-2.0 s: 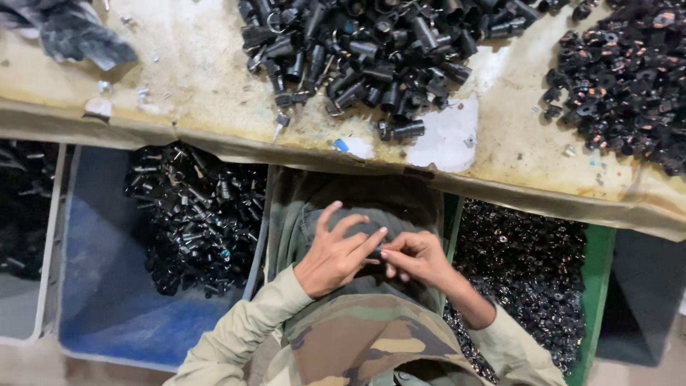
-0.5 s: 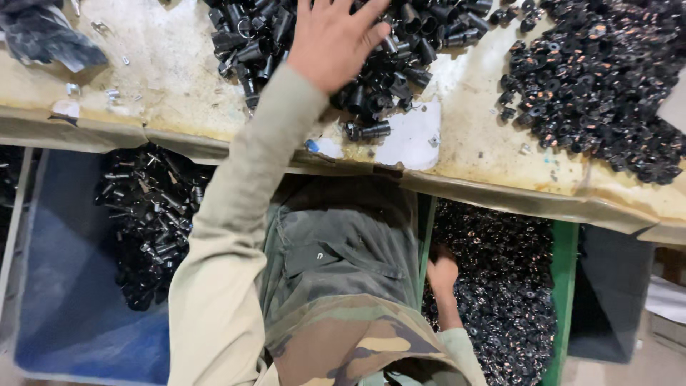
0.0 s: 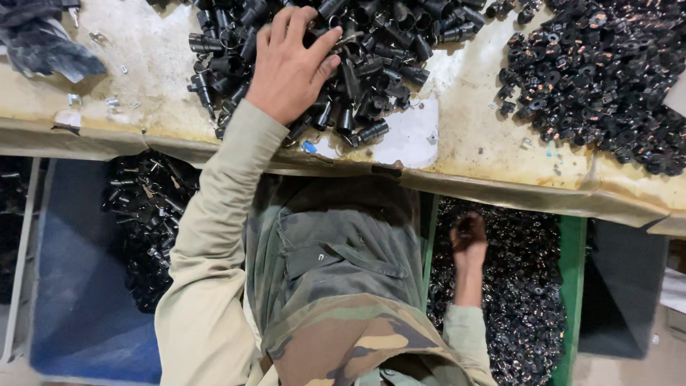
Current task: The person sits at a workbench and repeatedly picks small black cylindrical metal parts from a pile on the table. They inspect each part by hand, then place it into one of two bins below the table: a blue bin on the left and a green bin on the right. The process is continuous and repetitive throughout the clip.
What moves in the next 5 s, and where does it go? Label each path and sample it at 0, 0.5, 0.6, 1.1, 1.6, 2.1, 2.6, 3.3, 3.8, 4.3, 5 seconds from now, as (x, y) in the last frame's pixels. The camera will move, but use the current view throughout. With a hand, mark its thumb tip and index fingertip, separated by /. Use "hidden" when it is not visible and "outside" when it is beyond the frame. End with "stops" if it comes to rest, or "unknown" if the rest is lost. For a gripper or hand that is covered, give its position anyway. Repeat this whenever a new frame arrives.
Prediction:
black lock cylinder: hidden hidden (377, 100) (347, 233) (351, 245) (350, 233) (350, 238) hidden hidden hidden hidden
black lock cylinder: hidden (298, 121) (298, 121) (298, 121) (298, 121) (298, 121) (298, 121) (298, 121) (340, 222) (346, 234) hidden
handful of small black contact caps: (465, 231) (461, 241) (442, 244) (389, 239) (389, 235) (396, 235) (382, 243) (393, 252) (400, 244) (392, 233) (394, 259)
left hand: (336, 58)/(338, 31) (387, 120)/(381, 102) (391, 110)/(381, 81) (365, 267)/(375, 220) (362, 245)/(358, 231) (354, 248)/(355, 216) (351, 254)/(352, 210) (310, 154)/(294, 130) (340, 244)/(351, 204) (348, 245)/(348, 198) (256, 197)/(240, 182)
right hand: (480, 204)/(471, 201) (489, 224)/(473, 212) (462, 229)/(447, 218) (398, 227)/(386, 225) (382, 228)/(380, 228) (388, 229)/(386, 228) (365, 239)/(366, 229) (392, 236)/(383, 224) (400, 244)/(394, 231) (363, 234)/(364, 223) (399, 237)/(377, 239)

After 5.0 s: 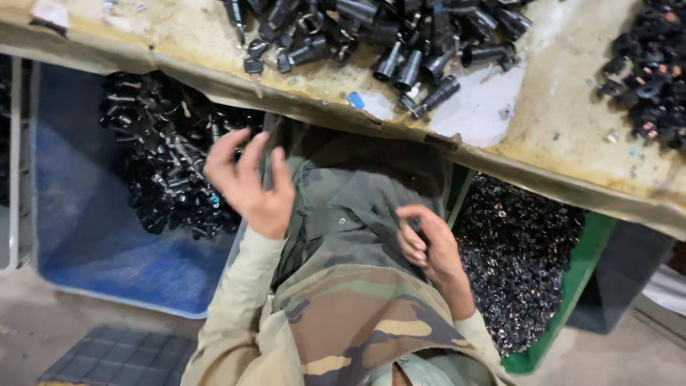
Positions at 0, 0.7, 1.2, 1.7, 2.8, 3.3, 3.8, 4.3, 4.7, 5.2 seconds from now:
black lock cylinder: (311, 51) (378, 212) (373, 219) hidden hidden hidden hidden hidden hidden hidden
black lock cylinder: (281, 13) (281, 13) (281, 13) (281, 13) (368, 200) (362, 222) (370, 222) hidden hidden hidden
black lock cylinder: (236, 13) (236, 13) (236, 13) (236, 13) (236, 13) (236, 13) (236, 13) (236, 13) outside (355, 122)
handful of small black contact caps: (416, 231) (425, 215) (412, 218) (411, 219) (428, 201) (411, 221) (405, 222) (415, 216) (414, 202) (424, 217)
left hand: (281, 146)/(264, 127) (384, 231)/(398, 190) (376, 230)/(386, 188) (287, 112)/(279, 89) (381, 219)/(390, 174) (371, 230)/(383, 189) (369, 233)/(384, 194) (257, 140)/(244, 125) (274, 5)/outside (355, 139)/(359, 115)
right hand: (426, 209)/(401, 205) (409, 213)/(414, 206) (384, 215)/(384, 209) (420, 211)/(399, 208) (401, 205)/(410, 194) (388, 219)/(389, 210) (386, 219)/(388, 212) (416, 192)/(405, 183) (416, 197)/(411, 183) (433, 221)/(420, 204)

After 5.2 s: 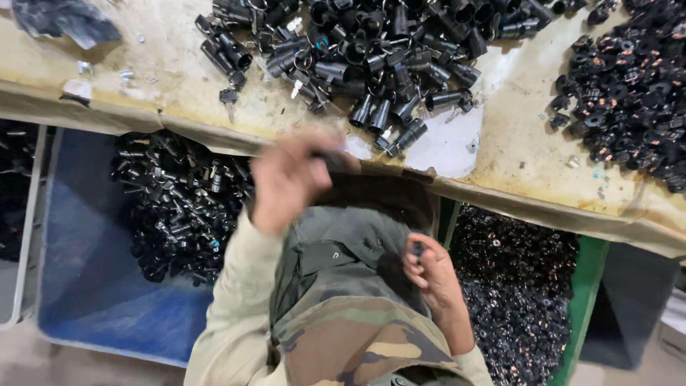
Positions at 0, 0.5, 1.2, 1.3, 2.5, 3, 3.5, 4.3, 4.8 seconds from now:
black lock cylinder: (330, 161) (359, 230) hidden hidden hidden hidden hidden hidden hidden
black lock cylinder: (218, 59) (218, 59) (218, 59) (218, 59) (304, 190) (319, 198) (315, 203) (332, 209) (342, 225)
handful of small black contact caps: (417, 250) (391, 233) hidden hidden hidden hidden hidden hidden hidden
handful of small black contact caps: hidden hidden hidden hidden hidden hidden hidden (520, 251) (406, 241)
left hand: (337, 177)/(339, 155) (365, 252)/(372, 204) (268, 202)/(255, 191) (257, 179)/(235, 165) (318, 207)/(302, 176) (326, 215)/(317, 184) (327, 213)/(316, 186) (342, 219)/(335, 193) (343, 240)/(352, 211)
right hand: (426, 252)/(412, 237) (379, 238)/(380, 227) (399, 239)/(386, 230) (409, 244)/(389, 242) (551, 227)/(568, 223) (452, 202)/(472, 177) (443, 239)/(443, 232) (557, 251)/(543, 230) (430, 221)/(404, 213)

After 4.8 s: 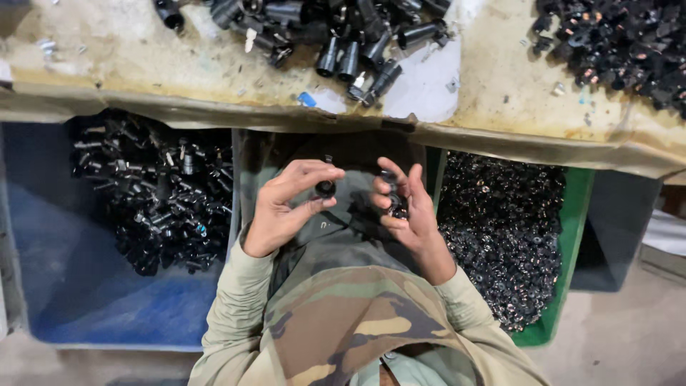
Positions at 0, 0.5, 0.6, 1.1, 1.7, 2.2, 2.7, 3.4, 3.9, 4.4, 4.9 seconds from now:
black lock cylinder: (325, 188) (350, 201) (359, 205) (349, 217) hidden hidden hidden hidden hidden hidden hidden
black lock cylinder: (168, 14) (168, 14) (168, 14) (168, 14) (168, 14) (206, 76) (346, 197) hidden hidden hidden hidden
black lock cylinder: hidden hidden hidden hidden hidden hidden hidden hidden (319, 68) (307, 102) (300, 106)
handful of small black contact caps: (394, 198) (389, 207) (400, 198) (386, 211) (388, 201) (399, 208) (388, 195) (396, 226) (407, 214) (387, 219) (577, 109)
left hand: (329, 204)/(334, 173) (355, 217)/(362, 176) (357, 216)/(365, 175) (355, 227)/(360, 188) (215, 87)/(180, 75) (229, 80)/(227, 75) (353, 213)/(358, 169) (240, 167)/(229, 164) (327, 78)/(315, 47) (312, 113)/(299, 75) (297, 115)/(295, 76)
right hand: (417, 175)/(389, 170) (386, 193)/(386, 194) (381, 197)/(386, 193) (363, 213)/(364, 206) (383, 205)/(378, 194) (403, 210)/(394, 198) (367, 203)/(370, 192) (387, 193)/(366, 194) (419, 198)/(393, 193) (384, 216)/(374, 212) (518, 112)/(512, 115)

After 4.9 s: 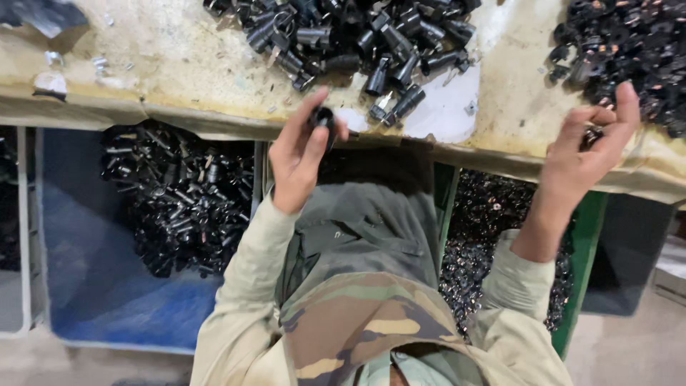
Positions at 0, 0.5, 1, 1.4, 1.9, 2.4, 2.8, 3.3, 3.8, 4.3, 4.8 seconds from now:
black lock cylinder: (324, 122) (328, 180) (350, 225) (369, 221) (369, 222) (366, 233) (297, 183) (329, 173) (337, 195) (345, 193) (353, 208)
handful of small black contact caps: (592, 134) (398, 225) (404, 227) (407, 219) (404, 223) (402, 232) (399, 232) (395, 227) (609, 112) hidden hidden
small black contact cap: hidden hidden hidden hidden hidden hidden hidden hidden hidden (405, 213) (388, 209)
left hand: (321, 131)/(321, 94) (321, 190)/(327, 162) (358, 240)/(372, 206) (368, 236)/(379, 194) (369, 240)/(380, 197) (362, 239)/(372, 207) (302, 180)/(291, 162) (337, 187)/(325, 163) (353, 216)/(345, 181) (351, 205)/(356, 181) (363, 227)/(360, 194)
right hand: (534, 134)/(527, 137) (404, 198)/(375, 192) (410, 211)/(395, 205) (389, 221)/(397, 211) (382, 226)/(383, 217) (388, 223)/(382, 217) (399, 232)/(387, 227) (402, 228)/(387, 218) (568, 116)/(566, 114) (408, 220)/(402, 199) (389, 217)/(388, 199)

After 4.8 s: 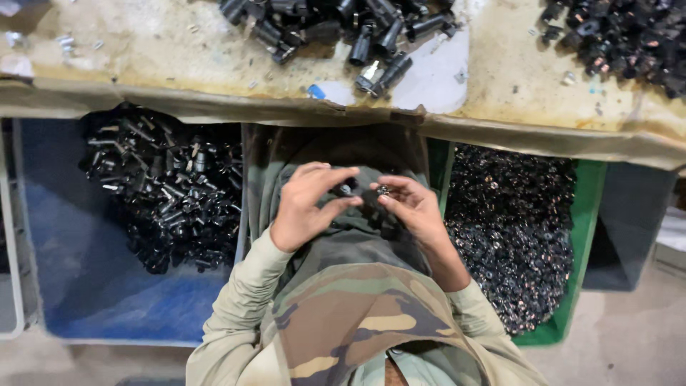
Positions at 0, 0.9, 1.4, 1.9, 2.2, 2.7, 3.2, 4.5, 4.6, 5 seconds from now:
black lock cylinder: (344, 189) (358, 210) hidden hidden hidden hidden hidden hidden hidden hidden
black lock cylinder: hidden hidden hidden hidden hidden hidden outside (392, 185) (385, 180) (366, 188)
small black contact cap: (383, 191) (374, 208) hidden hidden hidden hidden hidden hidden hidden hidden
handful of small black contact caps: hidden hidden hidden hidden (460, 240) (501, 214) (516, 216) (475, 202) (441, 196) (417, 185)
left hand: (356, 207)/(351, 173) (363, 221)/(369, 183) (162, 114)/(103, 95) outside outside (416, 72)/(421, 44) (404, 46)/(406, 25) (396, 199)/(406, 164) (394, 198)/(399, 157) (367, 202)/(374, 151)
right hand: (384, 200)/(381, 181) (368, 207)/(367, 203) (454, 228)/(487, 230) (448, 231)/(468, 233) (448, 226)/(462, 227) (520, 206)/(519, 192) (545, 197)/(543, 184) (492, 186)/(476, 179) (451, 179)/(438, 178) (380, 191)/(376, 182)

